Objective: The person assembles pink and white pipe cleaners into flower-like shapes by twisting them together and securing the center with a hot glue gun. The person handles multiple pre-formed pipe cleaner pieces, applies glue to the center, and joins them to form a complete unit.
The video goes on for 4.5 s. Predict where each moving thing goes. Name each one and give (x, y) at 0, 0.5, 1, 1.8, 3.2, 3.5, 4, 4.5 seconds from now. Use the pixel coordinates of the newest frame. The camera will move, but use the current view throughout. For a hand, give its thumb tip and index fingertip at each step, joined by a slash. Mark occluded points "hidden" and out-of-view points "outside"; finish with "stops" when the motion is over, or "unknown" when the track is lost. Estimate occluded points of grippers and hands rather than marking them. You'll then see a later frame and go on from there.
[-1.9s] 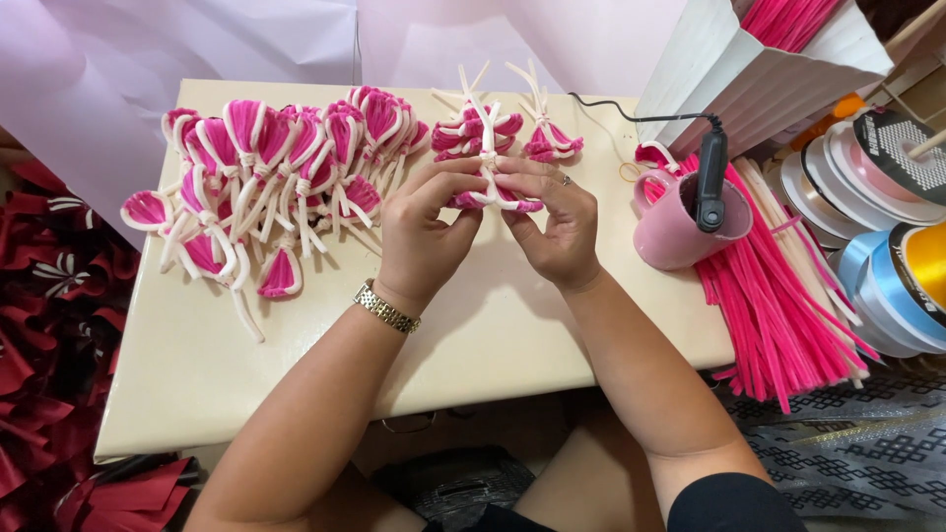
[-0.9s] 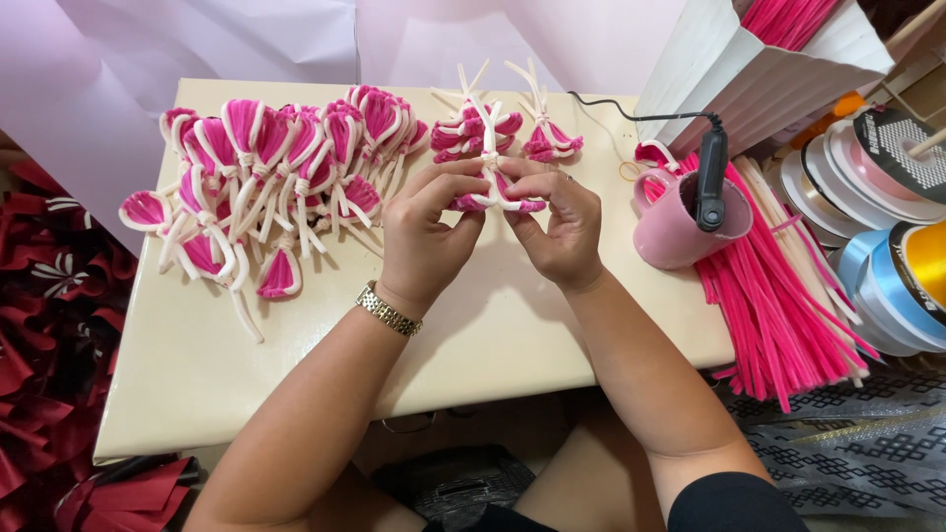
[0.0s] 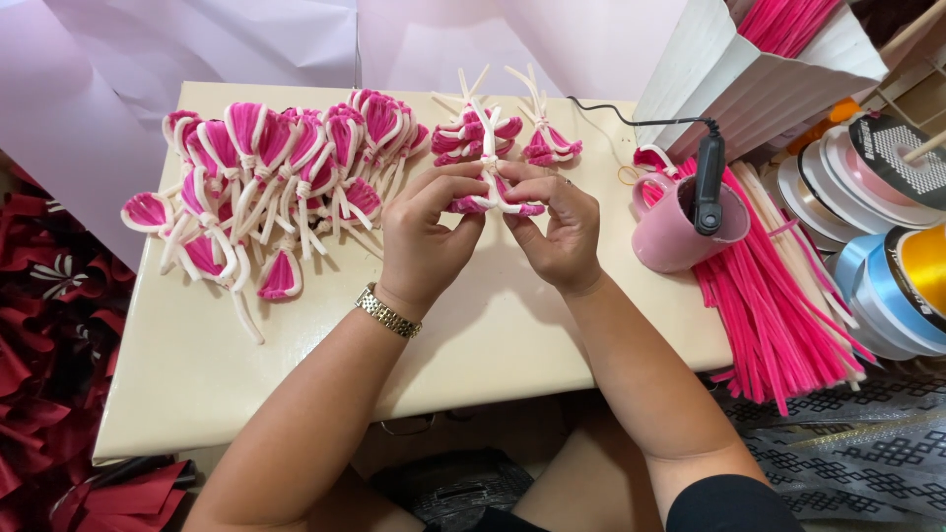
pink and white pipe cleaner petal pair: (492, 186) (491, 186) (490, 184) (490, 170) (507, 184) (502, 197) (501, 202) (499, 204)
left hand: (475, 200)/(488, 191) (477, 201)/(488, 192) (477, 199)/(487, 189) (487, 196)/(476, 179) (501, 217)/(478, 165) (481, 199)/(491, 192) (488, 198)/(493, 208) (485, 199)/(490, 212)
right hand: (504, 209)/(508, 198) (502, 208)/(506, 198) (501, 208)/(505, 196) (506, 186)/(512, 176) (508, 184)/(519, 183) (492, 208)/(512, 183) (496, 208)/(506, 188) (495, 208)/(499, 191)

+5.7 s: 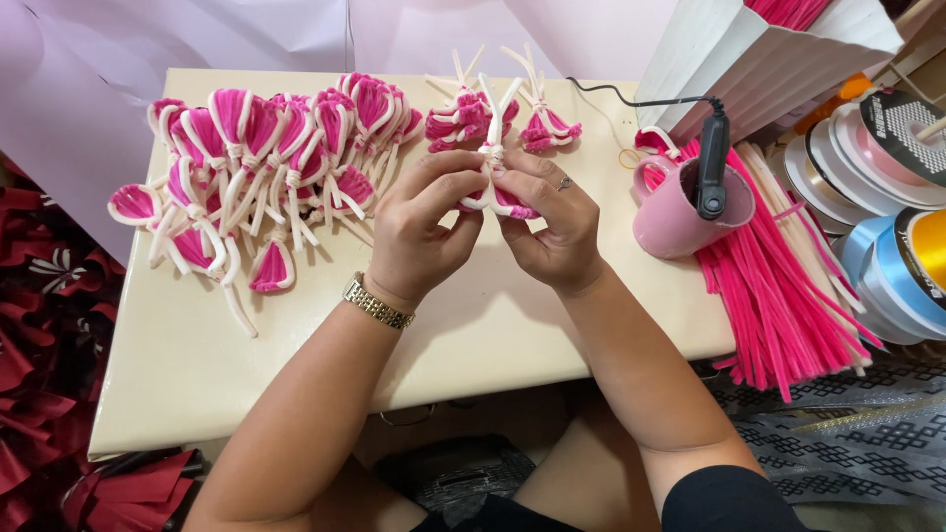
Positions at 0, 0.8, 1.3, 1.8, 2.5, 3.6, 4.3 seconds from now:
pink and white pipe cleaner petal pair: (494, 183) (492, 181) (498, 169) (495, 160) (510, 213) (492, 208) (492, 208)
single pink and white pipe cleaner petal: (372, 103) (372, 103) (372, 103) (372, 103) (372, 103) (371, 93) (471, 128)
left hand: (467, 190)/(489, 187) (467, 185)/(485, 182) (480, 183)/(473, 164) (480, 193)/(471, 164) (356, 108)/(375, 141) (351, 121)/(326, 100) (458, 158)/(475, 150)
right hand: (496, 198)/(490, 176) (500, 198)/(499, 177) (513, 183)/(512, 172) (521, 155)/(517, 172) (517, 183)/(532, 210) (399, 84)/(399, 89) (532, 106)/(518, 111)

